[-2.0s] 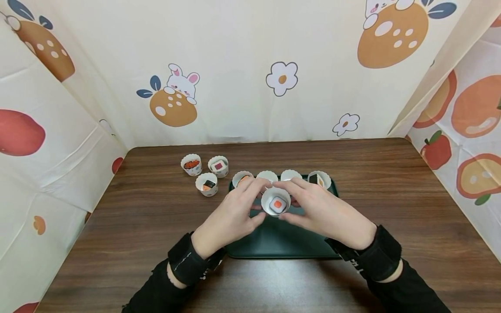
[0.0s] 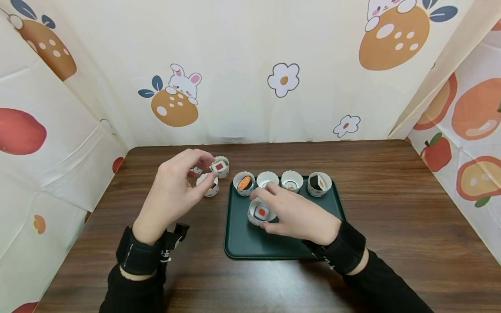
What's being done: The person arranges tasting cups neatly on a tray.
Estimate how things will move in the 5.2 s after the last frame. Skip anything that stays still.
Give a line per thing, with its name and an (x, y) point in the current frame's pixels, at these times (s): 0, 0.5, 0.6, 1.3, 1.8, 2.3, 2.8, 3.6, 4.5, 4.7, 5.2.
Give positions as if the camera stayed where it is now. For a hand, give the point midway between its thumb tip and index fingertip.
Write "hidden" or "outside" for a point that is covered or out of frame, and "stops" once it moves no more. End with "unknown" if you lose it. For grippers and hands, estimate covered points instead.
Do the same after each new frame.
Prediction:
white paper cup with orange-centered sushi roll: (261, 211) (245, 216) stops
left hand: (213, 169) (202, 166) (202, 166) (203, 167) (205, 168) (199, 169) (190, 165) (194, 161) (197, 163) (196, 163) (192, 162)
right hand: (256, 214) (240, 219) (239, 220) (236, 221) (237, 219) (251, 214) (265, 214) (274, 216) (279, 211) stops

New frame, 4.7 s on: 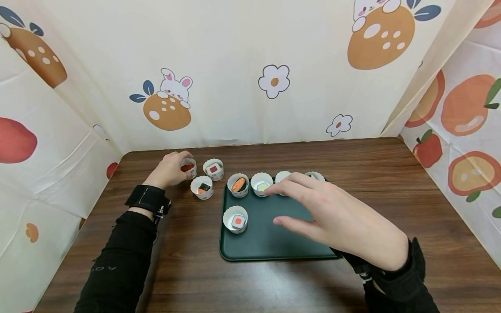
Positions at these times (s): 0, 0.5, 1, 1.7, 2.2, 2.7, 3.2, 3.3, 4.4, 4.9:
white paper cup with red roe sushi: (187, 167) (182, 167) (180, 166) (198, 176) (219, 186) (241, 195) (256, 201) (257, 201) (260, 197) (262, 196)
left hand: (190, 166) (185, 166) (183, 165) (205, 173) (228, 184) (246, 192) (262, 199) (263, 198) (257, 196) (256, 196)
right hand: (270, 211) (270, 211) (271, 209) (272, 204) (272, 200) (270, 198) (267, 200) (267, 200) (263, 197) (264, 196)

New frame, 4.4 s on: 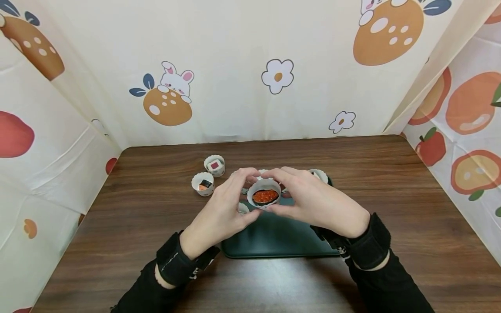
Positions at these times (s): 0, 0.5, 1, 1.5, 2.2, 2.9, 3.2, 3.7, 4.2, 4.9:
white paper cup with red roe sushi: (265, 195) (267, 194) (269, 196) (273, 199) (268, 207) (264, 214) stops
left hand: (260, 194) (260, 193) (259, 195) (258, 195) (216, 172) (211, 168) (209, 168) (207, 168) (205, 173) (204, 182)
right hand: (266, 195) (268, 194) (266, 198) (268, 202) (265, 209) (261, 215) (259, 214) (260, 214) (263, 210) (271, 204)

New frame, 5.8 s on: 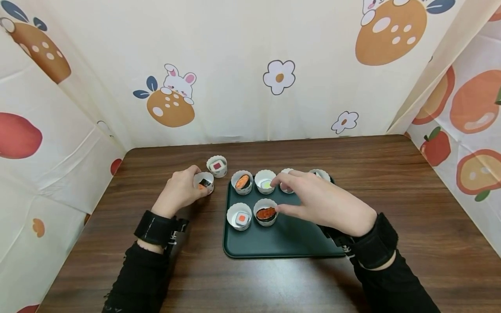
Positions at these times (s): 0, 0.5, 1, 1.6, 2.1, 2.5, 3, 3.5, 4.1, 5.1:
white paper cup with seaweed-banded orange nigiri: (204, 183) (201, 180) (209, 178) (226, 183) (243, 193) (249, 197) (254, 199) (256, 197) (264, 195) (270, 195)
left hand: (202, 183) (201, 180) (209, 178) (228, 184) (248, 195) (254, 199) (256, 200) (254, 198) (256, 200) (258, 202)
right hand: (275, 201) (277, 200) (276, 199) (276, 196) (270, 197) (267, 199) (265, 200) (263, 197) stops

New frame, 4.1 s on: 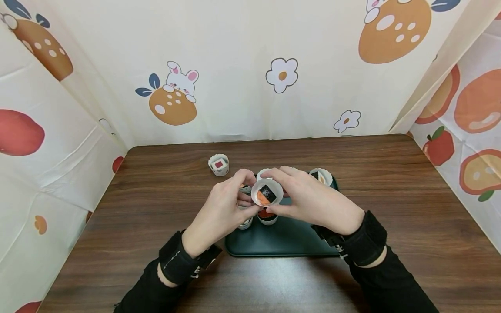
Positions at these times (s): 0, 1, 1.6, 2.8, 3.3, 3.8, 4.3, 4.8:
white paper cup with seaweed-banded orange nigiri: (267, 193) (273, 193) (283, 196) (297, 207) stops
left hand: (258, 198) (261, 201) (250, 191) (228, 175) (227, 174) (219, 170) (217, 164) (219, 163)
right hand: (266, 194) (269, 194) (280, 197) (292, 210) (290, 210) (292, 207) (296, 206) (298, 206)

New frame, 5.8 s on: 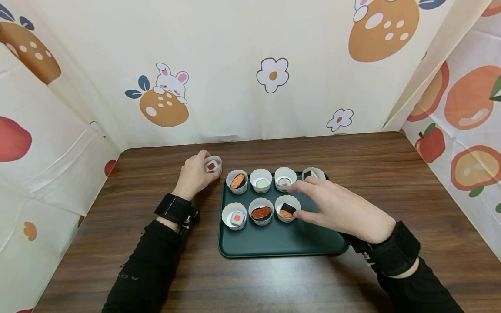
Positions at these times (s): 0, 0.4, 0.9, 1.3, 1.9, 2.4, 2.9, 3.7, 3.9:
white paper cup with dark-red-centered sushi roll: (212, 165) (208, 166) (208, 167) (217, 168) (240, 181) (258, 195) (268, 203) (278, 197) (281, 198)
left hand: (213, 166) (209, 166) (210, 167) (221, 168) (245, 183) (265, 197) (272, 205) stops
right hand: (293, 205) (293, 204) (296, 202) (297, 199) (296, 192) (289, 198) (283, 205) (283, 198) (282, 199)

